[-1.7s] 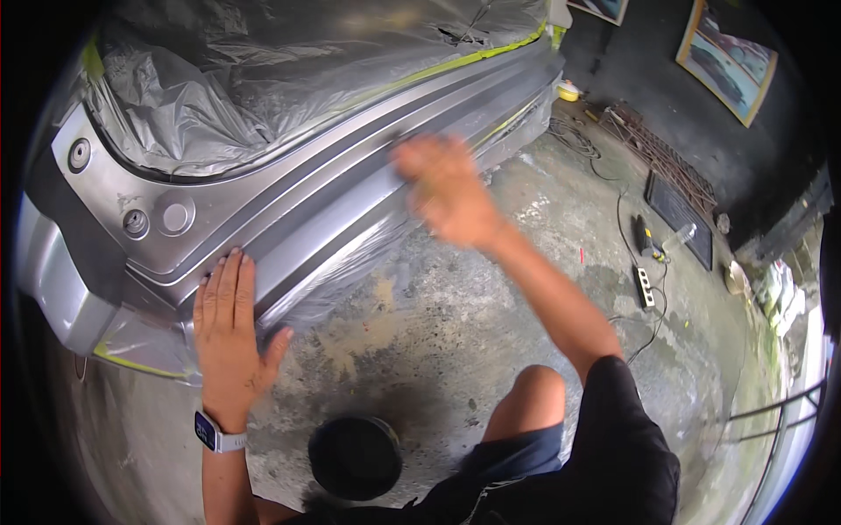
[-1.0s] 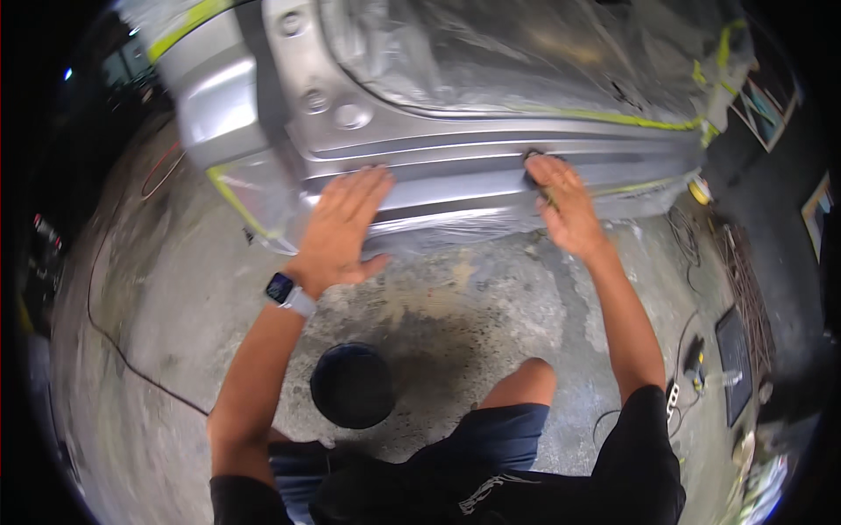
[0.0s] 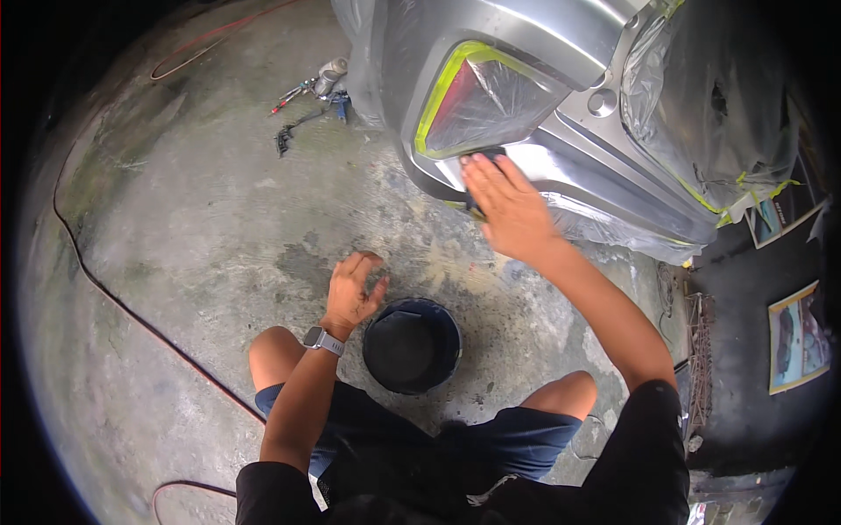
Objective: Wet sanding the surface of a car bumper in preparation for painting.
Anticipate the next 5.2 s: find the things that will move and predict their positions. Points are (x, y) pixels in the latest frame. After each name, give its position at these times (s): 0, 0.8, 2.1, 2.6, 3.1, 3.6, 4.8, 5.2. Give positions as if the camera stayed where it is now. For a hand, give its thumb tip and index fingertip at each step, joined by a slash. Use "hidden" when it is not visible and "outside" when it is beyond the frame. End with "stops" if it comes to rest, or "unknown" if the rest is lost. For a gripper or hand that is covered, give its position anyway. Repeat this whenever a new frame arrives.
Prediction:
dark sandpaper pad: (482, 179) (554, 190) (647, 202) (631, 182) (622, 179) (686, 217) (568, 126) (566, 111)
left hand: (382, 277)/(378, 261) (388, 275)/(385, 259) (541, 183)/(556, 156) (527, 187)/(541, 152) (518, 188)/(534, 147) (515, 187)/(530, 145) (526, 190)/(539, 157) (528, 192)/(540, 158)
right hand: (485, 217)/(471, 170) (541, 225)/(539, 174) (644, 213)/(638, 184) (634, 203)/(629, 166) (631, 202)/(619, 166) (688, 220)/(689, 203) (590, 168)/(558, 132) (573, 154)/(549, 113)

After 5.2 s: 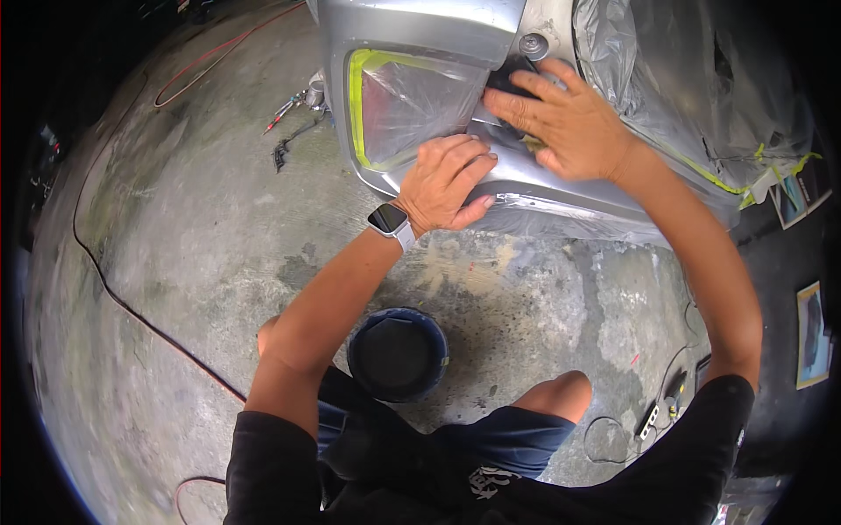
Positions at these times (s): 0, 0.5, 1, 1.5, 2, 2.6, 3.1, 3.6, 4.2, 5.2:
dark sandpaper pad: (516, 94) (526, 114) (679, 186) (618, 189) (494, 147) (494, 157) (500, 166) (432, 204) (405, 202) (401, 260)
left hand: (487, 194)/(492, 155) (485, 194)/(491, 155) (478, 190)/(480, 155) (482, 189)/(484, 154) (455, 219)/(455, 183) (430, 230)/(430, 190) (410, 230)/(415, 189) (361, 247)/(351, 210) (353, 251)/(345, 225) (355, 257)/(348, 230)
right hand: (534, 144)/(496, 101) (557, 160)/(515, 125) (689, 210)/(664, 179) (618, 216)/(616, 174) (508, 175)/(486, 129) (507, 186)/(485, 135) (512, 207)/(488, 148) (442, 238)/(415, 188) (396, 238)/(396, 188) (412, 301)/(402, 274)

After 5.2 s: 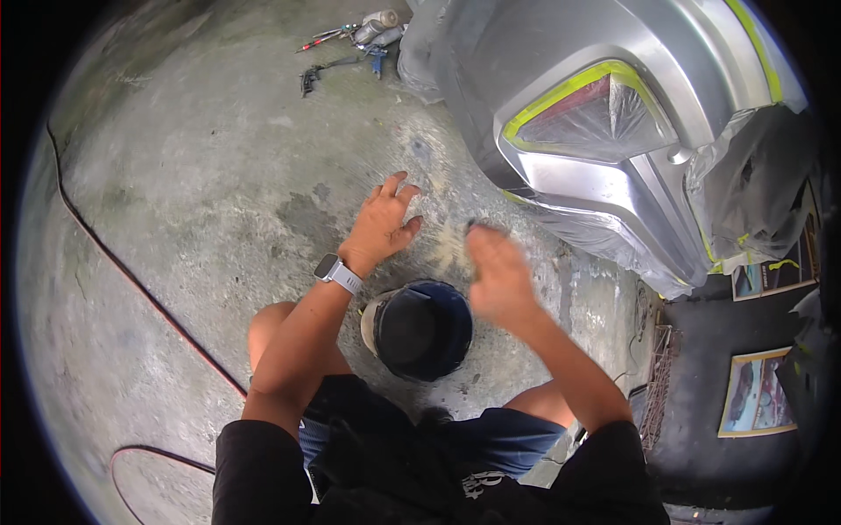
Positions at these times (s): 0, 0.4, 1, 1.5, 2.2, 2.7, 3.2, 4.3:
dark sandpaper pad: (476, 236) (479, 215) (484, 180) (488, 140) (484, 133) (673, 50) (668, 46) (694, 224)
left hand: (415, 218)/(416, 186) (405, 219)/(406, 189) (402, 208)/(401, 179) (404, 218)/(403, 191) (402, 219)/(399, 194) (387, 221)/(388, 202) (577, 112)/(585, 48) (573, 125)/(560, 64)
right hand: (476, 281)/(473, 250) (398, 338)/(398, 327) (499, 211)/(472, 176) (498, 178)/(476, 141) (488, 157)/(475, 115) (656, 81)/(660, 30) (655, 85)/(667, 39) (675, 226)/(707, 202)

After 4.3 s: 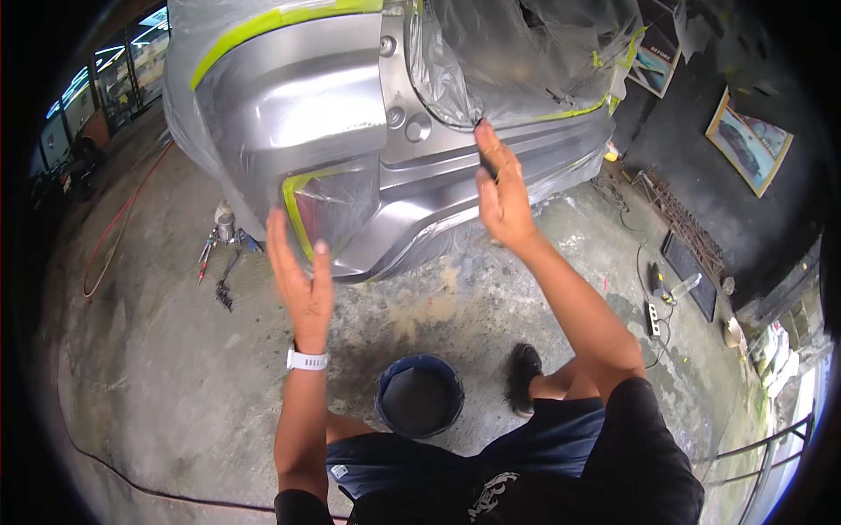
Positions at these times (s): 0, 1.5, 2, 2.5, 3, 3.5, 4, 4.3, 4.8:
dark sandpaper pad: (486, 155) (552, 151) (572, 146) (562, 151) (550, 156) (536, 163) (581, 139) (590, 141) (603, 124)
dark blue water bucket: (419, 396) (502, 328) (519, 316) stops
left hand: (318, 239)/(280, 209) (532, 340)/(525, 333) (524, 190)/(522, 166) (506, 193)/(519, 162) (508, 189)/(515, 163) (503, 187)/(508, 162) (555, 170)/(559, 145) (561, 172)/(566, 139) (581, 157)/(585, 133)
right hand: (475, 176)/(475, 128) (549, 172)/(547, 144) (568, 160)/(568, 140) (503, 340)/(502, 332) (530, 306)/(530, 310) (540, 183)/(534, 154) (579, 155)/(576, 135) (592, 154)/(587, 138) (602, 128)/(599, 119)

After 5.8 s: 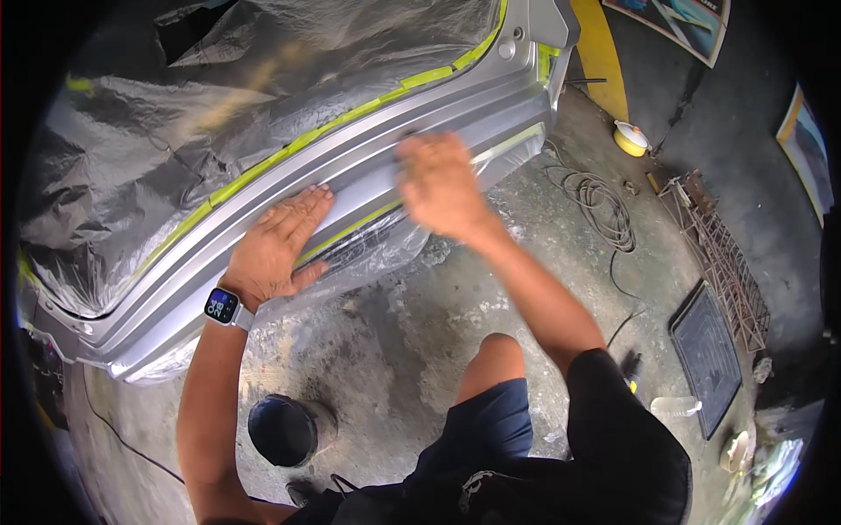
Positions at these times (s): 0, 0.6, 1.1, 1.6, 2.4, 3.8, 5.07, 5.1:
dark sandpaper pad: (413, 155) (318, 211) (221, 238) (512, 87) (483, 118) (188, 324) (135, 359) (133, 360)
left hand: (322, 261)/(324, 194) (223, 322)/(188, 279) (222, 334)/(186, 282) (221, 335)/(184, 281) (202, 341)/(165, 298) (191, 359)/(143, 327) (259, 444)/(232, 419) (255, 445)/(228, 420)
right hand: (402, 176)/(401, 148) (330, 237)/(311, 209) (235, 265)/(210, 238) (508, 88)/(500, 72) (488, 133)/(467, 108) (218, 335)/(187, 327) (159, 364)/(136, 356) (155, 368)/(133, 358)

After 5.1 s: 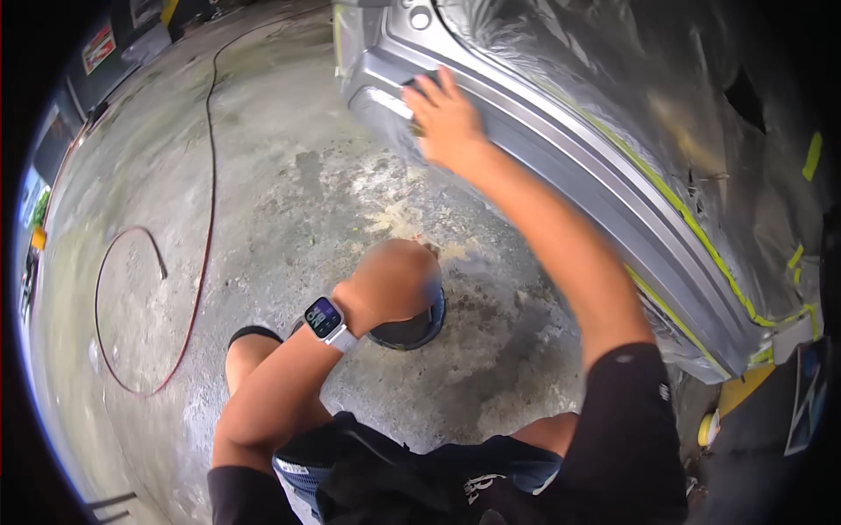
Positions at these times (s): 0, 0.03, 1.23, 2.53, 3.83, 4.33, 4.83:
dark sandpaper pad: (419, 101) (414, 98) (525, 174) (388, 84) (516, 361) (369, 342) (435, 361)
dark blue water bucket: (410, 318) (410, 318) (410, 318) (410, 318) (410, 318) (399, 305) (434, 324)
left hand: (415, 305)/(423, 260) (414, 302)/(422, 256) (419, 294)/(433, 241) (408, 284)/(407, 227) (463, 114)/(430, 87) (580, 231)/(584, 178) (508, 168)/(505, 122)
right hand: (432, 138)/(422, 100) (423, 133)/(414, 96) (516, 210)/(511, 158) (396, 108)/(382, 80) (509, 365)/(522, 331) (377, 346)/(372, 331) (446, 362)/(439, 354)

